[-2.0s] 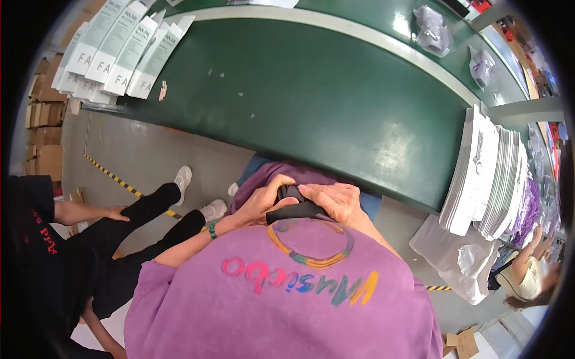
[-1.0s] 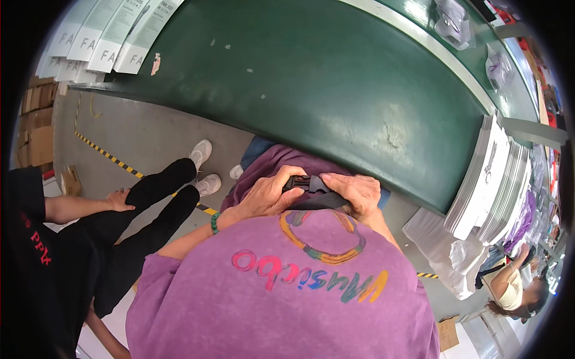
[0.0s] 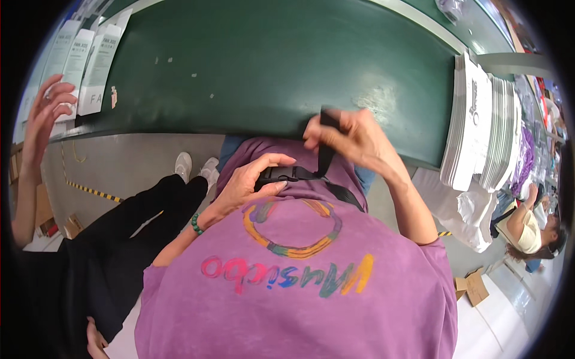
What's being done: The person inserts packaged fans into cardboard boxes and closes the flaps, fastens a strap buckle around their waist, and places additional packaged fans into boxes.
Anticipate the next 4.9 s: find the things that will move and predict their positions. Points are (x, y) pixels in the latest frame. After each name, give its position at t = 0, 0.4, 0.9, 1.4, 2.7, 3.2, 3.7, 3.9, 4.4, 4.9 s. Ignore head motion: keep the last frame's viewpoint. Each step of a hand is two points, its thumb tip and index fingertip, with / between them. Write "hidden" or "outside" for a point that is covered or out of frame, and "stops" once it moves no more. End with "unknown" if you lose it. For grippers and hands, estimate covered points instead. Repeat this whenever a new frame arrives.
left hand: (284, 187)/(290, 164) (303, 176)/(309, 156) (329, 199)/(334, 178) (341, 185)/(343, 179) (300, 141)/(306, 158) (312, 145)/(312, 152) (313, 168)/(310, 166) (306, 184)/(316, 167) (283, 167)/(294, 155) (161, 51)/(161, 27)
right hand: (314, 134)/(310, 139) (359, 71)/(345, 100) (435, 144)/(410, 153) (430, 93)/(403, 109) (336, 190)/(340, 180) (335, 181)/(335, 165) (342, 174)/(332, 155) (354, 187)/(349, 177) (355, 195)/(348, 188) outside

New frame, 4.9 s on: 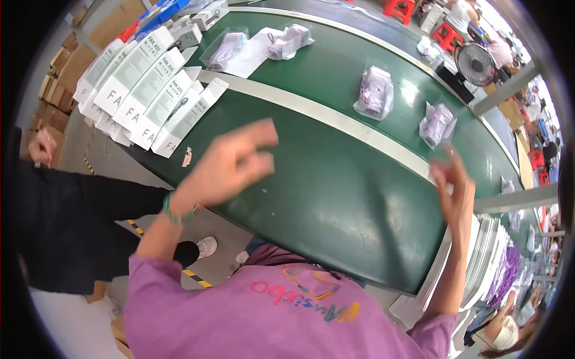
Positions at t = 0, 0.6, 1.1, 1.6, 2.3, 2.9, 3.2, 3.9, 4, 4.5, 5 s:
bagged purple fan: (226, 49) (226, 49) (226, 49) (226, 49) (226, 49) (348, 77) (348, 85) (399, 100) (393, 96) (391, 96) (387, 95)
bagged purple fan: (289, 42) (283, 39) (339, 57) (413, 105) (413, 96) (432, 100) stops
bagged purple fan: (375, 92) (375, 92) (417, 116) (473, 160) (463, 124) stops
bagged purple fan: (437, 124) (437, 124) (442, 126) (502, 182) (476, 133) stops
white cardboard fan box: hidden hidden hidden hidden hidden hidden (126, 70) (134, 71) (125, 76) (141, 38) (333, 97)
left hand: (259, 167)/(264, 143) (295, 41)/(269, 29) (340, 75)/(332, 46) (429, 117)/(416, 82) (322, 62)/(294, 42) (357, 91)/(331, 68) (251, 74)/(228, 45) (127, 78)/(116, 66) (125, 83)/(114, 71) (140, 60)/(123, 31) (336, 118)/(346, 89)
right hand: (427, 172)/(437, 148) (348, 88)/(378, 57) (419, 119)/(429, 90) (471, 163)/(480, 135) (384, 104)/(394, 84) (357, 72)/(380, 58) (344, 94)/(362, 53) (391, 109)/(405, 87) (388, 106)/(402, 86) (389, 104)/(399, 84) (383, 102)/(394, 85)

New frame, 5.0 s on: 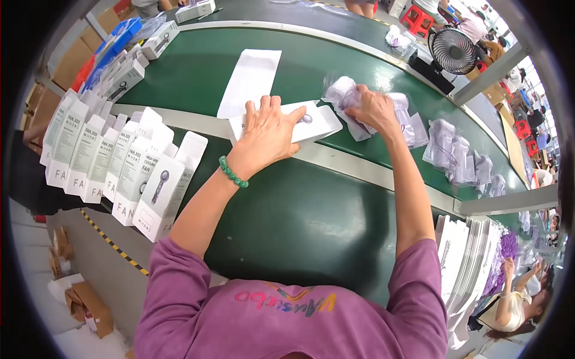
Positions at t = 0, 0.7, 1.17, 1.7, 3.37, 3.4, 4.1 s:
bagged purple fan: (349, 106) (347, 152) (340, 151) (299, 143) hidden hidden hidden
white cardboard fan box: (283, 127) (294, 157) (282, 161) (285, 145) (265, 154) (265, 154) (246, 87)
left hand: (292, 144)/(300, 110) (300, 182)/(303, 122) (292, 184)/(286, 117) (313, 184)/(246, 119) (315, 178)/(257, 127) (315, 179)/(261, 128) (223, 177)/(171, 145)
right hand: (348, 111)/(360, 90) (357, 164)/(343, 138) (347, 147)/(344, 121) (314, 146)/(320, 98) (298, 160)/(283, 131) (295, 165)/(282, 133) (262, 58)/(272, 36)

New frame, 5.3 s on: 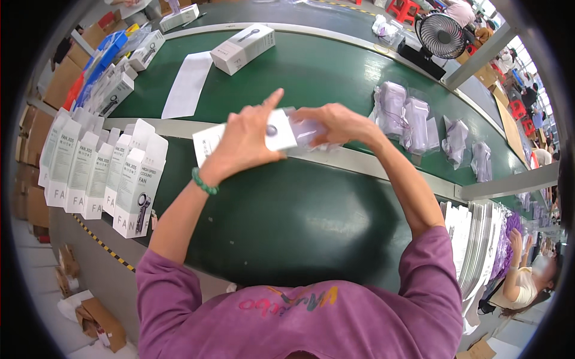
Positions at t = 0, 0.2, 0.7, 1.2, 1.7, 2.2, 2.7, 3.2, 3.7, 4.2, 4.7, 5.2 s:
bagged purple fan: (307, 131) (304, 125) (296, 130) (285, 137) hidden hidden hidden hidden hidden hidden hidden hidden
bagged purple fan: (390, 108) (390, 108) (390, 108) (390, 108) (390, 108) (390, 108) (390, 108) (390, 108) (390, 108) (353, 101) (323, 101) (315, 101)
bagged purple fan: (418, 125) (418, 125) (418, 125) (418, 125) (418, 125) (418, 125) (418, 125) (418, 125) (410, 115) (376, 105) stops
bagged purple fan: (455, 142) (455, 142) (455, 142) (455, 142) (455, 142) (455, 142) (455, 142) (434, 130) (441, 122) stops
white cardboard fan box: (249, 138) (249, 150) (257, 145) (289, 139) (290, 137) (300, 141) (293, 123) (222, 85) (201, 88) stops
white cardboard fan box: (137, 191) (137, 191) (137, 191) (137, 191) (137, 191) (137, 191) (137, 191) (137, 191) (137, 191) (137, 191) (151, 186) (200, 183)
left hand: (276, 147)/(279, 92) (279, 162)/(273, 98) (287, 157)/(256, 89) (318, 170)/(278, 119) (323, 160)/(245, 115) (324, 161)/(256, 115) (314, 151)/(276, 113) (240, 66)/(229, 38) (374, 129)/(352, 99) (327, 165)/(313, 112) (154, 191)/(131, 170) (215, 205)/(206, 154)
right hand: (316, 144)/(299, 117) (308, 138)/(304, 101) (321, 127)/(326, 83) (297, 124)/(295, 98) (287, 151)/(290, 100) (310, 137)/(298, 105) (295, 144)/(284, 114) (426, 126)/(440, 110) (415, 114)/(418, 93) (352, 103)/(384, 79) (342, 111)/(349, 88) (336, 110)/(348, 87)

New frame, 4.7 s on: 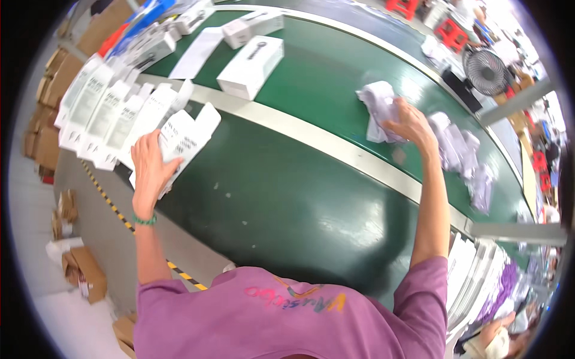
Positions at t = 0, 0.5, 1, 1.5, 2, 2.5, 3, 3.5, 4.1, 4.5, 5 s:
bagged purple fan: (381, 111) (376, 110) (369, 107) (367, 95) (320, 119) hidden hidden hidden hidden hidden hidden
bagged purple fan: (443, 140) (443, 140) (443, 140) (443, 140) (443, 140) (443, 140) (443, 140) (443, 140) (411, 116) (386, 110) (386, 109)
white cardboard fan box: (175, 151) (231, 159) (292, 92) (295, 114) (331, 126) (330, 133) (336, 137) (313, 99) (315, 50) stops
white cardboard fan box: hidden (171, 145) (171, 145) (171, 145) (171, 145) (171, 145) (171, 145) (171, 145) (281, 119) (325, 95) (341, 118)
left hand: (178, 157)/(158, 130) (241, 185)/(245, 132) (318, 111)/(332, 84) (317, 136)/(317, 71) (353, 170)/(284, 100) (349, 173)/(301, 108) (350, 171)/(293, 104) (285, 139)/(240, 84) (278, 148)/(279, 102) (345, 116)/(359, 80) (349, 141)/(345, 67)
right hand: (384, 123)/(395, 102) (378, 121)/(394, 102) (371, 114)/(382, 96) (357, 109)/(373, 69) (362, 122)/(380, 76) (317, 170)/(328, 110) (338, 149)/(330, 114) (328, 78)/(331, 56) (401, 125)/(421, 104) (382, 124)/(383, 97) (367, 119)/(382, 87)

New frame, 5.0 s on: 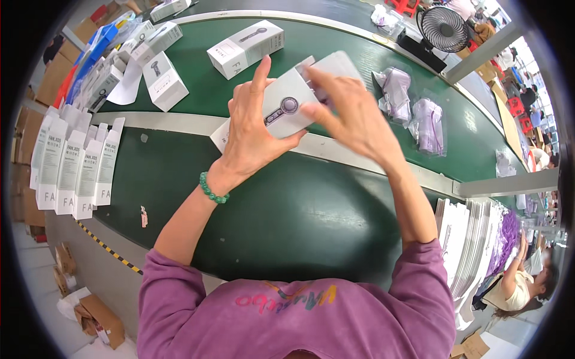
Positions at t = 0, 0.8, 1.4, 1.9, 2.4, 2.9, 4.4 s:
bagged purple fan: (395, 94) (395, 94) (395, 94) (395, 94) (395, 94) (395, 94) (333, 77)
white cardboard fan box: (272, 113) (272, 117) (271, 119) (272, 115) (275, 122) (270, 114) (257, 41)
left hand: (297, 132)/(269, 58) (312, 156)/(229, 106) (310, 156)/(230, 105) (311, 145)/(233, 101) (310, 150)/(241, 106) (305, 141)/(263, 100) (241, 114)/(236, 76)
right hand: (305, 106)/(317, 67) (276, 145)/(275, 92) (289, 134)/(289, 93) (280, 126)/(273, 89) (286, 135)/(281, 100) (277, 134)/(268, 99) (321, 80)/(342, 56)

